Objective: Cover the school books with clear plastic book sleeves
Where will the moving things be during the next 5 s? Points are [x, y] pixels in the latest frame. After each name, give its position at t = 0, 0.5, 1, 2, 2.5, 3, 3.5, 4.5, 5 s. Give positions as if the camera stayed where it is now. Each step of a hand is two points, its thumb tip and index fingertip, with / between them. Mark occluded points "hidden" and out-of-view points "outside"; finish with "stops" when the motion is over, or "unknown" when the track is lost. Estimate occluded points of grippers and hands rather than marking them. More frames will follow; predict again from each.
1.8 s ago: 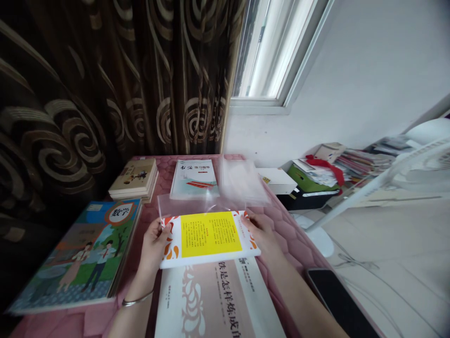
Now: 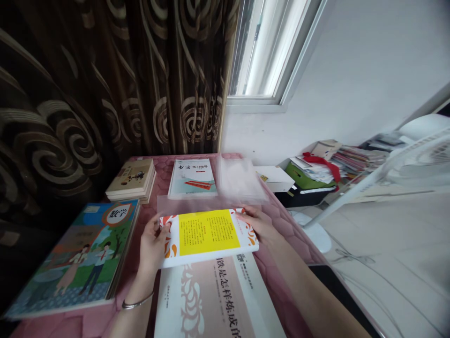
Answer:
yellow book with red and white patterned borders: [210, 270] [212, 271] [211, 271] [210, 268] [209, 266] [210, 263] [210, 261] stops
right hand: [235, 215]/[234, 208] [243, 223]/[245, 229] [242, 224]/[244, 229] unknown

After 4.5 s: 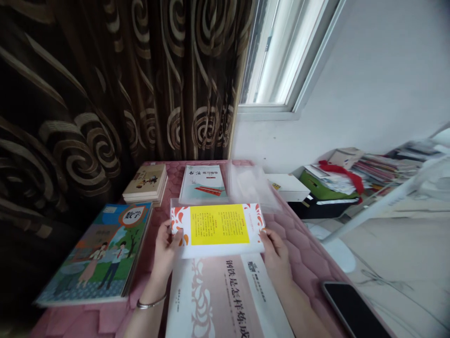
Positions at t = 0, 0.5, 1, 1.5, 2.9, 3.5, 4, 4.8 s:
left hand: [183, 229]/[177, 225] [182, 229]/[177, 226] [181, 229]/[177, 231] [182, 229]/[177, 229] [181, 227]/[176, 227] [186, 231]/[177, 228] [189, 237]/[181, 225] [188, 235]/[181, 227]

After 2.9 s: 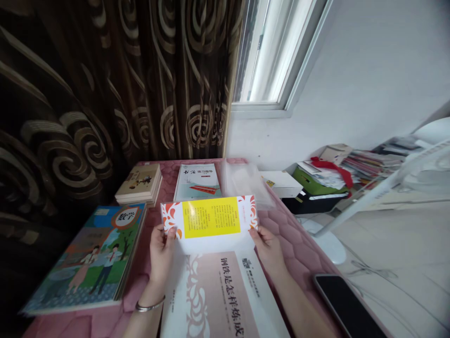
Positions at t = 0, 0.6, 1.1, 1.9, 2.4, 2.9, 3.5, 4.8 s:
left hand: [174, 228]/[170, 228] [179, 231]/[170, 228] [183, 237]/[175, 226] [181, 235]/[174, 227] [182, 238]/[175, 225] [181, 237]/[174, 225] [181, 236]/[175, 225] [179, 225]/[179, 228]

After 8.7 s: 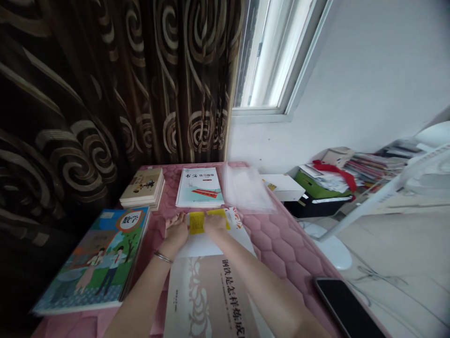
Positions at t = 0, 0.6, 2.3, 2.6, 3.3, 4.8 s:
yellow book with red and white patterned borders: [210, 265] [216, 263] [210, 263] [215, 267] [215, 264] [225, 308]
clear plastic book sleeve: [206, 216] [211, 216] [206, 216] [207, 218] [209, 209] [225, 308]
left hand: [184, 226]/[188, 216] [200, 226]/[205, 221] [245, 238]/[238, 225] [234, 243]/[227, 230] unknown

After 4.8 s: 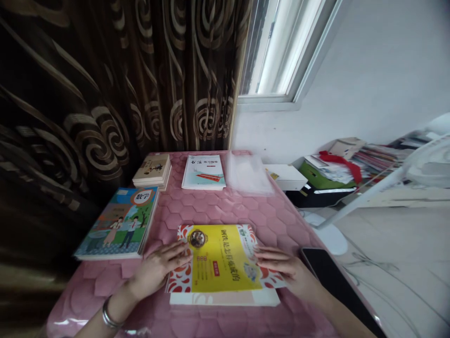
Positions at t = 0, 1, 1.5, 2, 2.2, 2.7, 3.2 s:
yellow book with red and white patterned borders: [221, 261] [218, 268] [213, 249] [210, 222] [210, 224] stops
clear plastic book sleeve: [221, 261] [218, 268] [213, 249] [210, 222] [210, 224] stops
left hand: [167, 266]/[192, 257] [217, 246]/[210, 234] [213, 223]/[203, 216] [196, 212]/[192, 215] [191, 214]/[188, 213] [245, 255]/[236, 230] [254, 273]/[247, 242]
right hand: [266, 271]/[256, 265] [269, 305]/[255, 283] [258, 249]/[252, 247] [229, 213]/[227, 210] [234, 219]/[227, 212] [233, 222]/[226, 213] [224, 193]/[222, 189]

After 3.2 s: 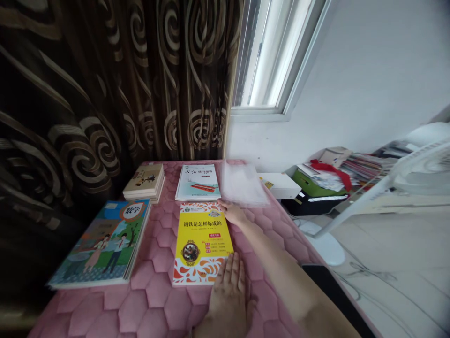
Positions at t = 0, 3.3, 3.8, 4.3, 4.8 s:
yellow book with red and white patterned borders: [203, 240] [205, 241] [206, 241] [206, 240] [204, 218]
clear plastic book sleeve: [203, 240] [205, 241] [206, 241] [206, 240] [204, 218]
left hand: [253, 297]/[245, 261] [204, 271]/[197, 248] [197, 243]/[191, 224] [197, 243]/[191, 226] [158, 208]/[182, 209]

